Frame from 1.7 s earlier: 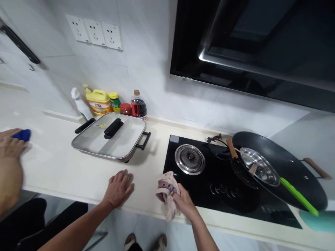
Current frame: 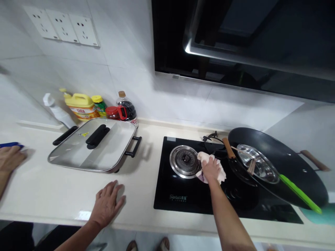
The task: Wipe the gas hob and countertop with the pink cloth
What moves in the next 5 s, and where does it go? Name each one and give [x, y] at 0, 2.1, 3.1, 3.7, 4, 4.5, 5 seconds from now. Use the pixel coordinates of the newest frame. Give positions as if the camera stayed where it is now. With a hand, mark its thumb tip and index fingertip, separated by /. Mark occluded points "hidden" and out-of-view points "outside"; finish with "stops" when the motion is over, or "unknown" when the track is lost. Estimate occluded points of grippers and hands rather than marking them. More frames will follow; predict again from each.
pink cloth: [210, 168] [230, 180] [185, 193] [228, 218] [223, 202] [222, 204] [222, 194]
right hand: [205, 161]/[211, 157] [227, 175]/[230, 171] [176, 202]/[176, 188] [231, 205]/[234, 204] [229, 188]/[231, 190] [221, 205]/[224, 191] [229, 199]/[224, 185]

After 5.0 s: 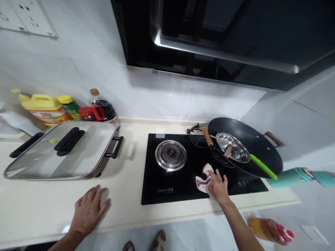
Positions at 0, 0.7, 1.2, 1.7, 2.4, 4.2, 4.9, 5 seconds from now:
pink cloth: [206, 181] [204, 183] [181, 188] [199, 162] [210, 166] [245, 183] [172, 209] [178, 212]
right hand: [212, 184]/[208, 172] [210, 188]/[208, 177] [185, 191]/[178, 179] [203, 162]/[199, 154] [214, 165]/[211, 161] [239, 182]/[245, 177] [166, 230]/[166, 208] [177, 232]/[174, 211]

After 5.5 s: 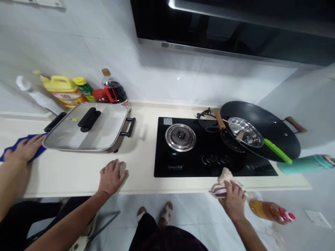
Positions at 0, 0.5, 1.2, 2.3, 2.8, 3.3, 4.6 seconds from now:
pink cloth: [225, 184] [152, 191] [170, 175] [180, 170] [156, 188] [186, 184] [136, 191]
left hand: [124, 171]/[123, 164] [125, 171]/[123, 164] [125, 172]/[123, 166] [126, 172]/[124, 166] [126, 173]/[125, 166] [126, 173]/[125, 167] [137, 187]/[137, 189]
right hand: [222, 195]/[224, 182] [156, 201]/[152, 188] [168, 175]/[171, 162] [171, 174]/[174, 164] [154, 200]/[150, 189] [181, 191]/[187, 183] [136, 198]/[145, 176]

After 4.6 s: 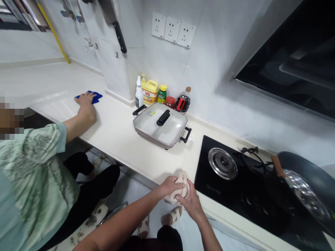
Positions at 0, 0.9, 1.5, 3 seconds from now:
pink cloth: [179, 188] [182, 175] [190, 152] [186, 163]
left hand: [184, 186]/[180, 187] [174, 173]/[174, 162] [195, 159]/[193, 149] [196, 169]/[193, 158]
right hand: [179, 195]/[186, 180] [214, 178]/[214, 174] [216, 189]/[218, 183] [216, 191]/[218, 182]

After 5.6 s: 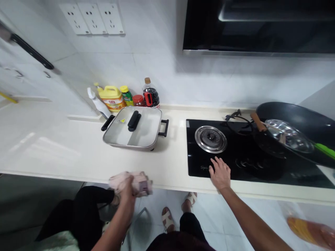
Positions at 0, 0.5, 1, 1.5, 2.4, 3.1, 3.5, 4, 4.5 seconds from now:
pink cloth: hidden [176, 189] [161, 179] [165, 172] [159, 174] [130, 177] [167, 181] [151, 178] [199, 189]

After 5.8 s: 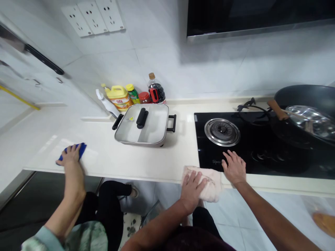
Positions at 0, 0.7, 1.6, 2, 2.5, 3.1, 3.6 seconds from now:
pink cloth: [203, 183] [162, 176] [210, 159] [236, 158] [250, 136] [216, 159] [293, 175]
left hand: [201, 188]/[204, 181] [155, 182]/[160, 170] [172, 158]/[170, 153] [168, 158]/[164, 152] stops
right hand: [224, 160]/[224, 153] [223, 158]/[222, 152] [197, 163]/[198, 154] [220, 156]/[223, 149] [242, 129]/[244, 124] [207, 162]/[203, 154] [283, 168]/[278, 163]

